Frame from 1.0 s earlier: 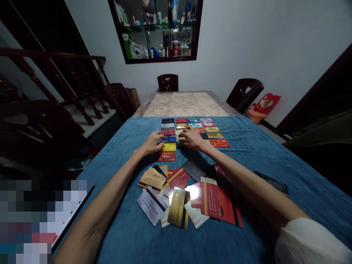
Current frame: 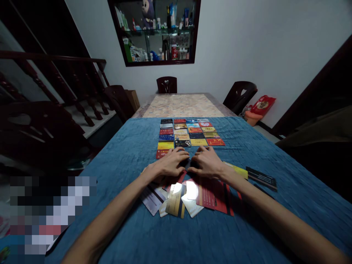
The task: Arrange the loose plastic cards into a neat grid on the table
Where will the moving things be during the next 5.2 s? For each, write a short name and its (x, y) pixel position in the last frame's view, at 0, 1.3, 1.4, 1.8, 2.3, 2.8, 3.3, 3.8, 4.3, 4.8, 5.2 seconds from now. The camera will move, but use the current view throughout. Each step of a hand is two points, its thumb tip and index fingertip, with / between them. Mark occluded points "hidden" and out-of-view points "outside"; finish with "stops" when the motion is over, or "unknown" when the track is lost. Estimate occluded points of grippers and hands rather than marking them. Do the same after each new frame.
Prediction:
dark gray card: (187, 164) (185, 168) (185, 165) (187, 160) (187, 160) (187, 161) (186, 161) (186, 160) (185, 154) stops
left hand: (183, 169)/(191, 161) (181, 167)/(178, 170) (180, 163)/(179, 167) (178, 158)/(183, 160) (179, 165)/(185, 157) (180, 167)/(181, 161) (179, 165)/(180, 160) (179, 167)/(179, 159) (178, 162)/(180, 151) (179, 157)/(179, 150) (178, 157)/(179, 152)
right hand: (188, 169)/(194, 165) (189, 167)/(190, 167) (190, 164)/(191, 166) (195, 157)/(189, 157) (194, 158)/(189, 155) (191, 169)/(189, 157) (193, 170)/(188, 157) (194, 167)/(188, 156) (192, 161)/(189, 150) (192, 157)/(189, 147) (190, 156)/(189, 150)

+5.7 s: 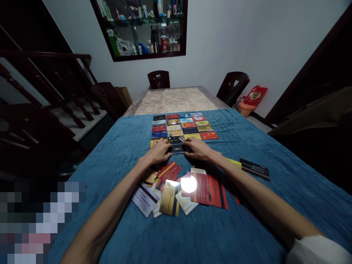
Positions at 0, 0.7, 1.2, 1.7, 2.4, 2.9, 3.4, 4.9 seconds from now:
red card with gold lettering: (201, 188) (201, 188) (201, 188) (201, 188) (197, 183) (196, 185) (199, 182) (193, 161)
left hand: (172, 154)/(172, 150) (172, 154)/(174, 152) (173, 154)/(174, 151) (199, 184)/(191, 170) (193, 178)/(190, 169) (192, 175)/(189, 176) (200, 186)/(192, 180) (182, 162)/(187, 164)
right hand: (184, 153)/(182, 147) (184, 153)/(182, 147) (184, 151)/(182, 146) (191, 155)/(187, 156) (199, 172)/(192, 173) (203, 179)/(192, 174) (204, 181)/(195, 177) (202, 159)/(195, 156)

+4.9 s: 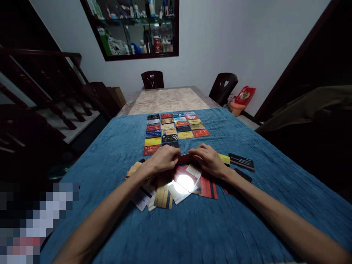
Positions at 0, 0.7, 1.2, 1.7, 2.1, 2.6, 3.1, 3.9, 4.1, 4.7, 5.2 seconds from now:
red card with gold lettering: (185, 158) (187, 156) (190, 157) (193, 155) (191, 157) (189, 154) (188, 154) (187, 152) stops
left hand: (175, 159)/(180, 161) (177, 159)/(181, 160) (186, 157)/(188, 157) (185, 157)/(186, 160) (184, 157)/(185, 161) (182, 158)/(183, 160) (181, 157)/(185, 155) (179, 153)/(181, 152) (179, 152)/(181, 152) (179, 153)/(182, 148) (179, 156)/(182, 143)
right hand: (194, 155)/(187, 152) (196, 151)/(190, 148) (194, 152)/(190, 151) (194, 157)/(189, 153) (193, 160)/(190, 160) (195, 154)/(192, 153) (194, 152)/(191, 152) (192, 156)/(190, 146) (191, 156)/(189, 146) (194, 154)/(191, 144) (196, 154)/(194, 143)

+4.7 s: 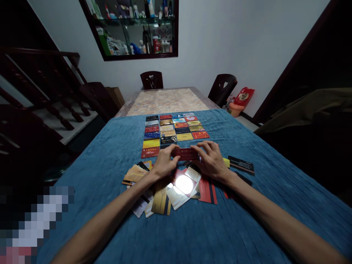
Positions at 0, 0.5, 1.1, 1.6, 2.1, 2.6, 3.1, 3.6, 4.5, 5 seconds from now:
red card with gold lettering: (186, 154) (188, 153) (190, 153) (187, 154) (172, 143) (150, 131) stops
left hand: (178, 156)/(181, 151) (178, 159)/(181, 146) (180, 161)/(183, 148) (181, 163)/(183, 150) (167, 151)/(169, 142) (147, 137)/(149, 131) (146, 132)/(147, 129) (146, 133)/(148, 131) (147, 133)/(150, 131) (144, 131)/(147, 131)
right hand: (193, 157)/(190, 147) (195, 157)/(193, 146) (196, 158)/(193, 145) (195, 161)/(191, 148) (181, 150)/(176, 140) (160, 134)/(157, 134) (158, 131)/(156, 130) (158, 131)/(157, 131) (159, 131)/(158, 132) (162, 130)/(159, 128)

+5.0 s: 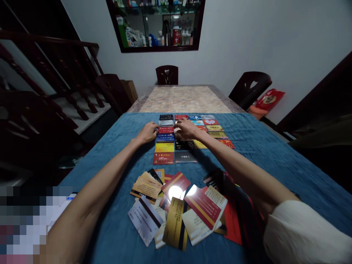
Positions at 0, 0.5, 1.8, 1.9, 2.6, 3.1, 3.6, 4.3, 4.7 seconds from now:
dark maroon patterned card: (229, 185) (229, 185) (227, 182) (227, 182) (227, 182) (227, 178) (227, 171) (228, 165) (232, 165)
left hand: (158, 130)/(160, 130) (168, 139)/(171, 141) (214, 177)/(214, 180) (213, 177)/(214, 180) (225, 184)/(215, 182) (230, 186)/(215, 183) (215, 171)/(215, 174) (213, 166)/(215, 167) (217, 170)/(220, 169)
right hand: (178, 132)/(174, 129) (191, 139)/(188, 141) (235, 180)/(215, 172) (235, 181)/(215, 173) (234, 181)/(217, 173) (231, 178)/(220, 171) (232, 170)/(224, 165) (236, 167)/(233, 166) (243, 161)/(240, 161)

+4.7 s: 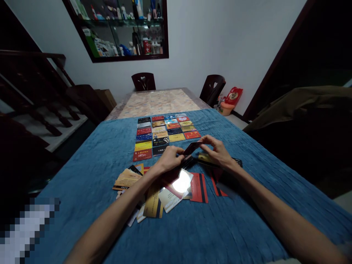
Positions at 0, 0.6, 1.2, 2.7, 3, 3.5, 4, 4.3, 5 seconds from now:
dark maroon patterned card: (191, 148) (192, 152) (188, 155) (181, 143) stops
left hand: (184, 156)/(188, 155) (188, 155)/(192, 153) (182, 157)/(184, 159) (171, 141)/(175, 141) (171, 142)/(174, 142) (174, 146)/(174, 142) (174, 146)/(174, 146) (178, 150)/(176, 150) (176, 149)/(177, 150)
right hand: (200, 144)/(199, 145) (195, 150)/(188, 148) (194, 152)/(191, 153) (188, 138)/(186, 137) (187, 139)/(184, 137) (186, 140)/(185, 139) (185, 142)/(186, 142) (185, 146)/(186, 145) (184, 148)/(185, 145)

